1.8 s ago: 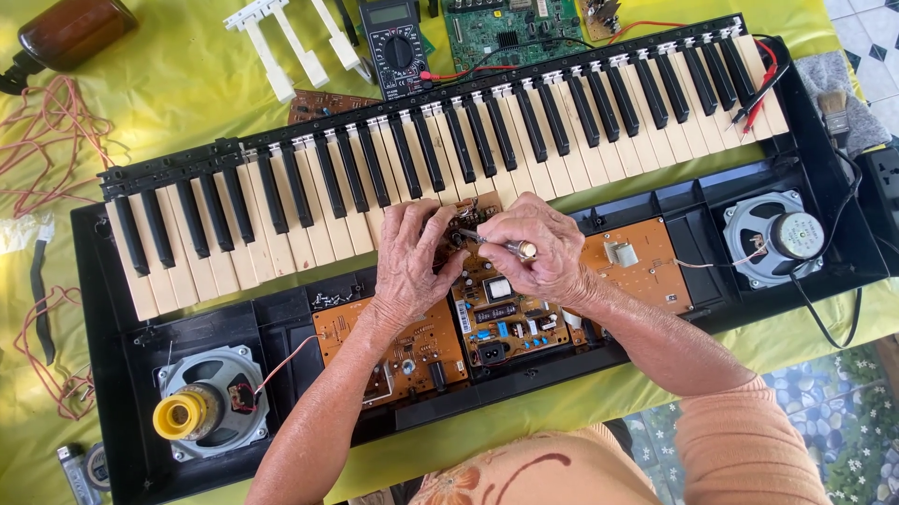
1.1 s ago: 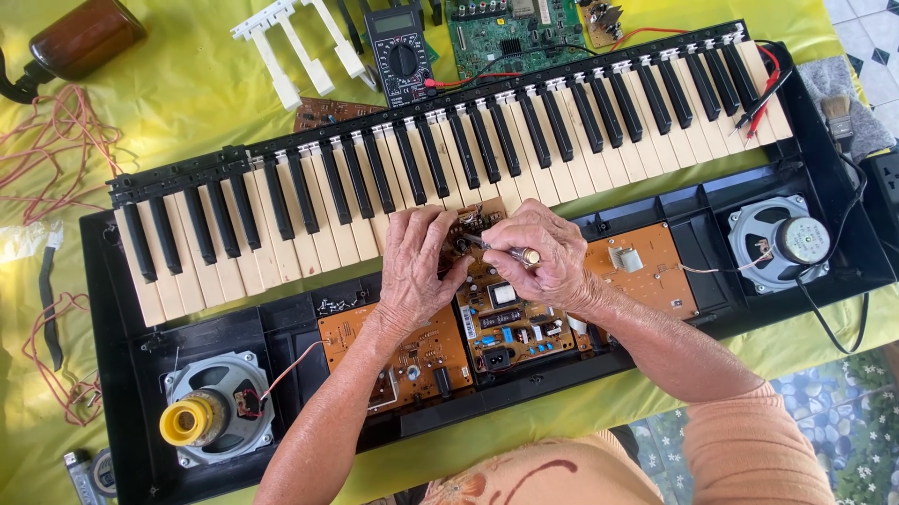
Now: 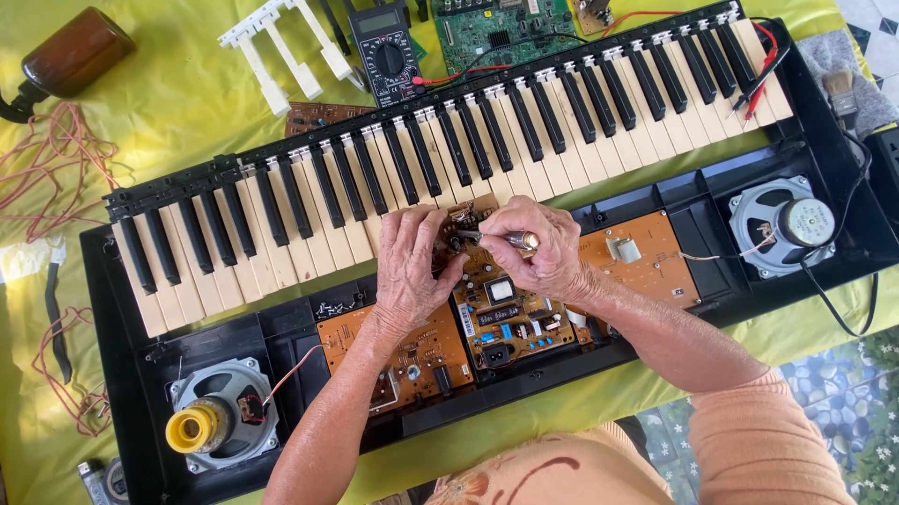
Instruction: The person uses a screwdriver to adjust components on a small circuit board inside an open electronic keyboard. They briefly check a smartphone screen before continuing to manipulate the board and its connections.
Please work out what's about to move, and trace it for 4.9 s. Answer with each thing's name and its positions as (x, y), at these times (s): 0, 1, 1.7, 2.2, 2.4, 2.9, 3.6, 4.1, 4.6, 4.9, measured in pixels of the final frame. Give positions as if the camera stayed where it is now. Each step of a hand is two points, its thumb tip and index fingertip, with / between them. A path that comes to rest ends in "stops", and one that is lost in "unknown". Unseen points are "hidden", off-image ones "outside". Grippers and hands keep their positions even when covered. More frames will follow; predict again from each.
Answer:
clear-handled screwdriver with brass cap: (499, 237) (497, 245) (506, 233) (515, 225) (513, 228) (515, 225) (519, 215) (520, 214) (519, 221) (515, 225)
right hand: (480, 233)/(489, 231) (475, 238)/(482, 236) (490, 229)/(497, 226) (502, 219)/(511, 217) (500, 221)/(509, 220) (499, 220)/(507, 218) (506, 206)/(519, 206) (509, 201)/(521, 204) (505, 214)/(516, 213) (504, 218)/(511, 215)

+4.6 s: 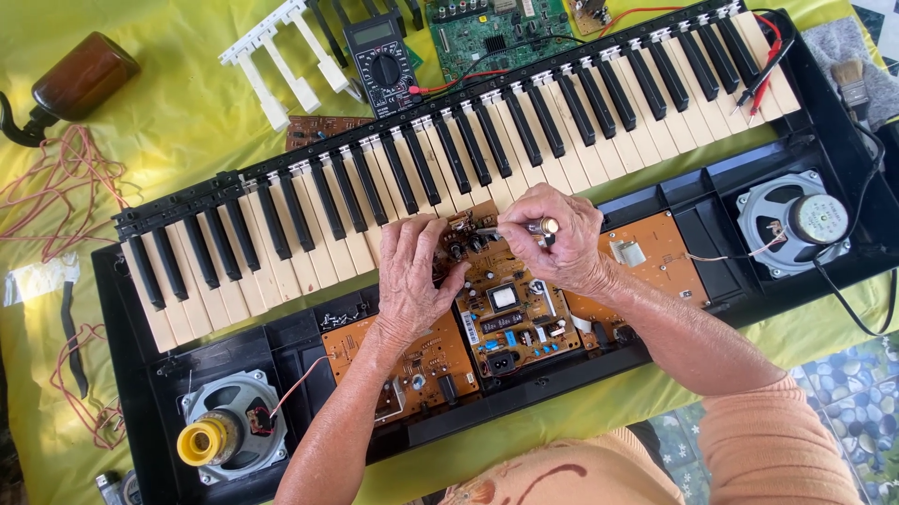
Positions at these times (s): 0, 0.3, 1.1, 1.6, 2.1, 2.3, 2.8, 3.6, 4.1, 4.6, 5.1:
clear-handled screwdriver with brass cap: (515, 229) (511, 232) (502, 243) (510, 237) (503, 239) (499, 242) (499, 236) (499, 240) (510, 241) stops
right hand: (501, 221)/(512, 220) (500, 226)/(507, 223) (483, 240)/(490, 234) (499, 235)/(507, 230) (490, 235)/(499, 230) (486, 237)/(494, 232) (482, 237)/(490, 230) (487, 241)/(492, 237) (495, 242)/(501, 233) (498, 230)/(504, 225) (491, 235)/(498, 232)

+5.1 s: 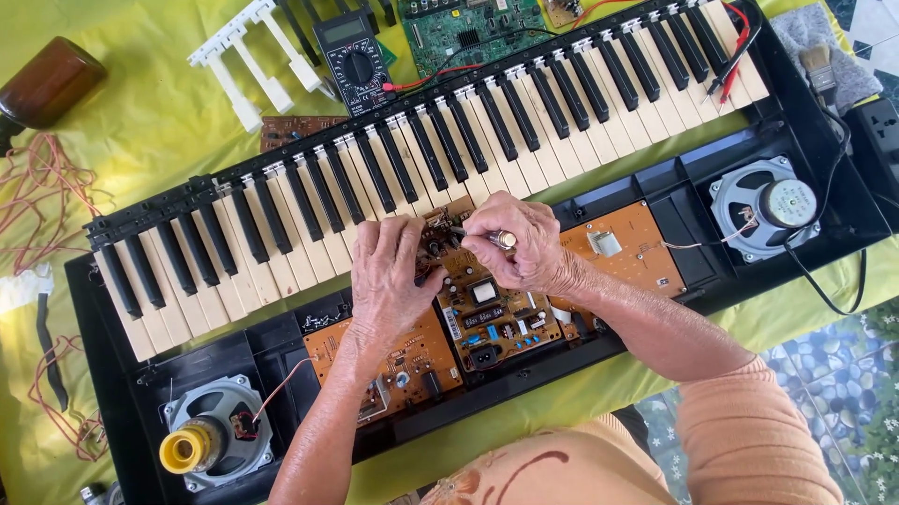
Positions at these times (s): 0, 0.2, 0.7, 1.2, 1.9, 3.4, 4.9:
right hand: (464, 234)/(471, 231) (465, 231)/(472, 229) (460, 234)/(465, 230) (469, 239)/(474, 227) (463, 241)/(467, 230) (466, 229)/(476, 220) (487, 234)/(493, 226)

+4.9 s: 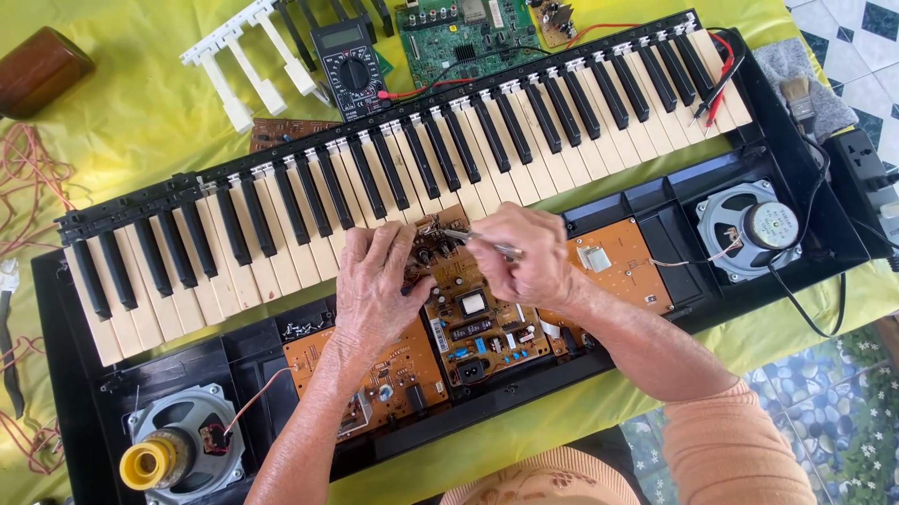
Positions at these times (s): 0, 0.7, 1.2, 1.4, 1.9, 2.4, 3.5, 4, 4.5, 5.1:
clear-handled screwdriver with brass cap: (482, 243) (477, 238) (468, 247) (468, 250) (466, 241) (468, 241) (475, 255) (459, 247) stops
right hand: (475, 243)/(482, 235) (457, 234)/(467, 223) (452, 245)/(462, 234) (454, 248)/(461, 240) (452, 235)/(457, 233) (455, 241)/(462, 231) (473, 260)/(489, 261) (445, 244)/(456, 247) (459, 248)/(470, 252) (441, 251)/(453, 249)

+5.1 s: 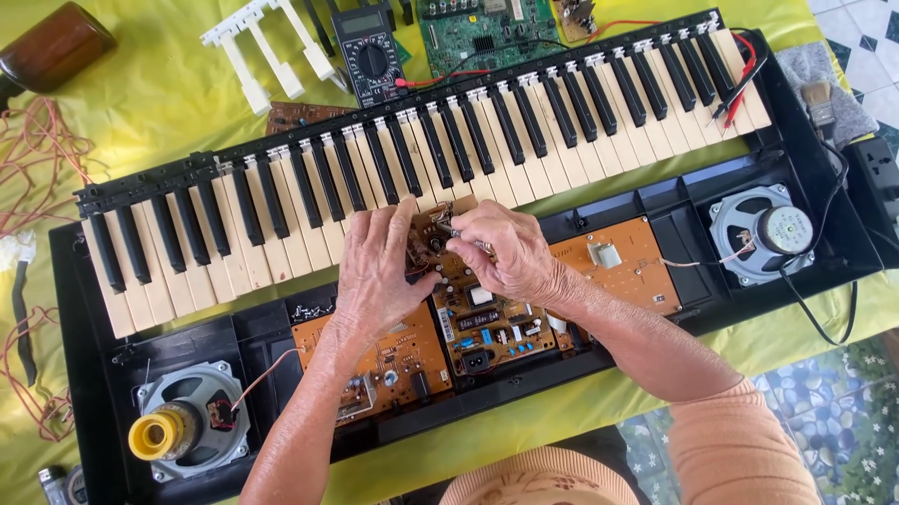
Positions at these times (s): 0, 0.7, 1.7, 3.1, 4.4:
clear-handled screwdriver with brass cap: (471, 240) (461, 247) (505, 224) (503, 219) (509, 215)
left hand: (429, 279)/(410, 206) (428, 274)/(410, 219) stops
right hand: (451, 240)/(464, 237) (448, 249)/(463, 246) (496, 218)/(512, 217) (489, 213)/(497, 214) (490, 200)/(498, 204)

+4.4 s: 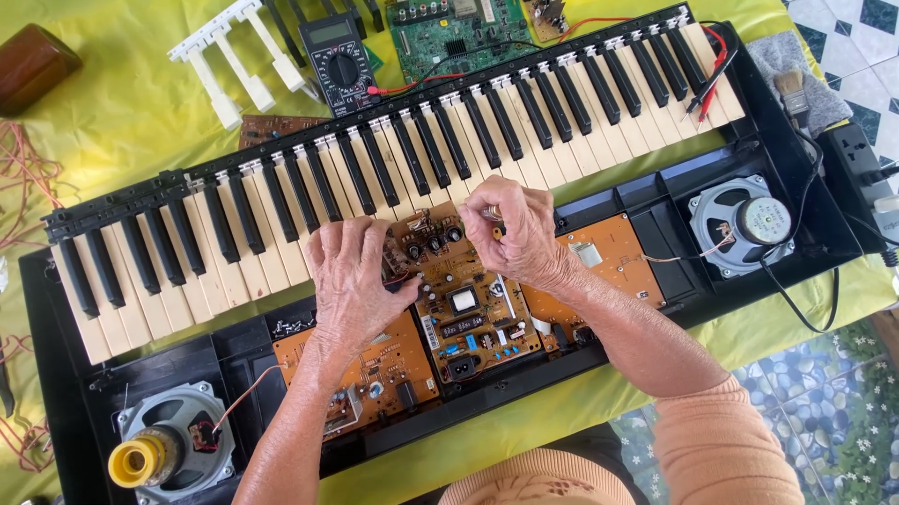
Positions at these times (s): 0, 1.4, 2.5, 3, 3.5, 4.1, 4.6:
clear-handled screwdriver with brass cap: (486, 220) (449, 272) (466, 257) (482, 246) (461, 211) (499, 234) (537, 239)
small brown circuit board with three knobs: (421, 237) (421, 238) (422, 239) (424, 233) (425, 211) (422, 220) (422, 220)
left hand: (411, 281)/(386, 232) (412, 280)/(386, 230) (410, 281)/(387, 234) (417, 265)/(383, 222) (420, 243)/(384, 193) (402, 324)/(365, 283) outside
right hand: (466, 206)/(474, 210) (430, 274)/(434, 270) (455, 257)/(464, 253) (474, 242)/(488, 238) (455, 196)/(465, 198) (494, 213)/(503, 207) (541, 210)/(548, 208)

